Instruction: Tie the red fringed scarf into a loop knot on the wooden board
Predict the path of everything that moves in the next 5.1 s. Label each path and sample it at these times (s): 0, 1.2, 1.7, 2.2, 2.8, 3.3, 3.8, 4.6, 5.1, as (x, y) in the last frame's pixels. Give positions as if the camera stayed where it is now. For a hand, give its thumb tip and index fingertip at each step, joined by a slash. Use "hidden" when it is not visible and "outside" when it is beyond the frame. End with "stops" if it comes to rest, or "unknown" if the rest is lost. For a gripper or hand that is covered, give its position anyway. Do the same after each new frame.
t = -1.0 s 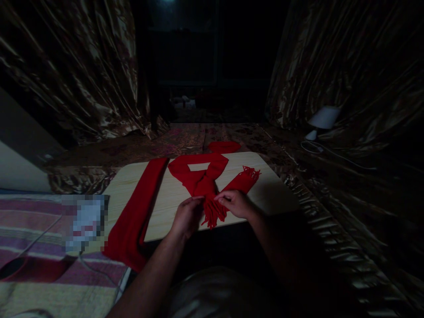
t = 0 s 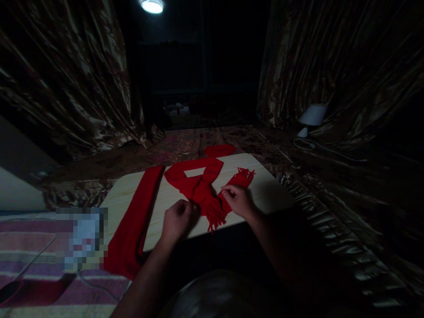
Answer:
right hand: (225, 191)/(221, 189) (243, 180)/(241, 175) (239, 183)/(240, 177) unknown

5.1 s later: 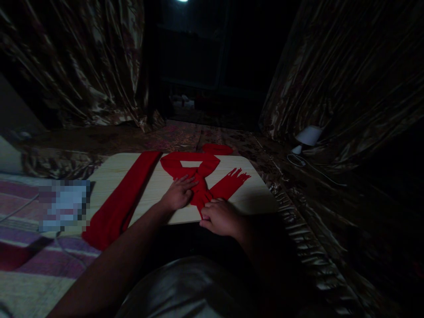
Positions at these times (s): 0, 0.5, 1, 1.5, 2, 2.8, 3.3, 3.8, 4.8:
left hand: (189, 191)/(198, 182) (190, 191)/(198, 183) (190, 189)/(196, 179) (192, 189)/(197, 179) (169, 178)/(165, 172) (165, 177)/(159, 172) (188, 182)/(177, 173) (189, 183)/(179, 173) (189, 183)/(180, 176)
right hand: (201, 225)/(206, 221) (212, 197)/(208, 197) (202, 194)/(207, 195) (203, 198)/(203, 193) (235, 177)/(236, 179) stops

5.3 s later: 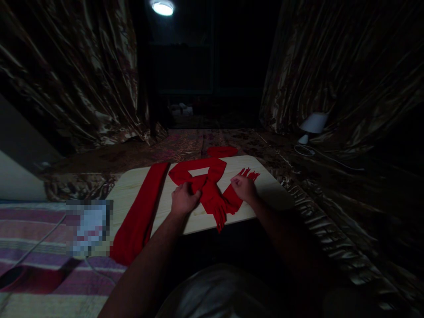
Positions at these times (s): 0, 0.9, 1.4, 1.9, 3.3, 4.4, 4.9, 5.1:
red fringed scarf: (210, 191) (206, 189) (205, 187) (202, 188) (206, 183) (208, 186) (207, 187) (203, 187)
left hand: (199, 190)/(192, 185) (199, 192)/(194, 183) (196, 188)/(188, 176) (194, 190)/(190, 179) (196, 193)/(196, 185) (197, 192)/(198, 185) (187, 185)/(186, 184) (187, 185)/(186, 184)
right hand: (233, 181)/(232, 183) (205, 175)/(201, 173) (199, 167)/(200, 170) (200, 170)/(194, 172) (223, 141)/(233, 117) (217, 214)/(203, 214) (242, 213)/(240, 212) unknown

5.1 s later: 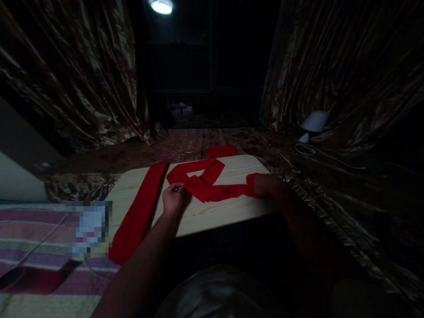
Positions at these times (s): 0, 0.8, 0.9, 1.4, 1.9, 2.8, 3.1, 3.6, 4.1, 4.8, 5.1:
left hand: (186, 186)/(184, 185) (190, 190)/(191, 189) (189, 190)/(190, 188) (191, 188)/(190, 187) (193, 189)/(200, 190) (198, 188)/(199, 190) (198, 187)/(198, 189) (193, 184)/(195, 185) (197, 186)/(193, 194) (197, 188)/(196, 185) (197, 189)/(196, 186)

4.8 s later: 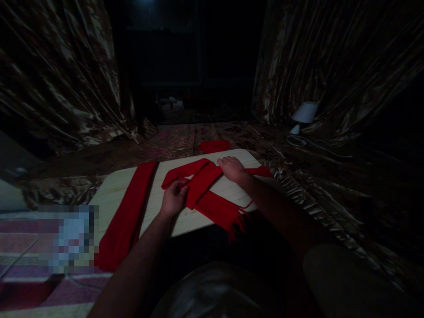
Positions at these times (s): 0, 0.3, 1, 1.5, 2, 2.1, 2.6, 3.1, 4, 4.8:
left hand: (188, 186)/(187, 183) (188, 187)/(187, 184) (186, 189)/(184, 186) (188, 188)/(185, 187) (187, 187)/(183, 192) (187, 188)/(183, 192) (185, 188)/(182, 189) (181, 174)/(177, 167) (177, 162)/(177, 165) (213, 182)/(210, 170)
right hand: (223, 166)/(220, 165) (229, 167)/(226, 164) (222, 169)/(219, 166) (226, 163)/(226, 151) (213, 151)/(211, 139) (216, 159)/(213, 151) (197, 167)/(197, 159) (199, 176)/(201, 165) (204, 162)/(204, 164) (230, 162)/(229, 161)

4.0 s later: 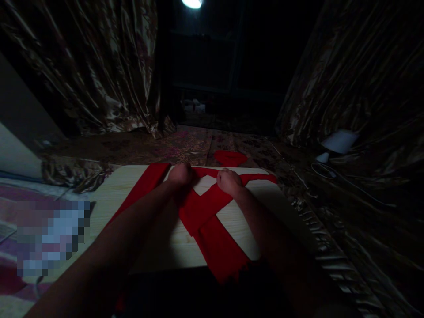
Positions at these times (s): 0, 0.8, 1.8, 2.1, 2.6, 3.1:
left hand: (190, 171)/(190, 173) (226, 205)/(224, 188) (227, 205)/(224, 189) unknown
right hand: (219, 177)/(219, 179) (248, 183)/(246, 181) (242, 181)/(238, 179) (259, 171)/(257, 171) (261, 183)/(260, 184) (272, 165)/(270, 166)

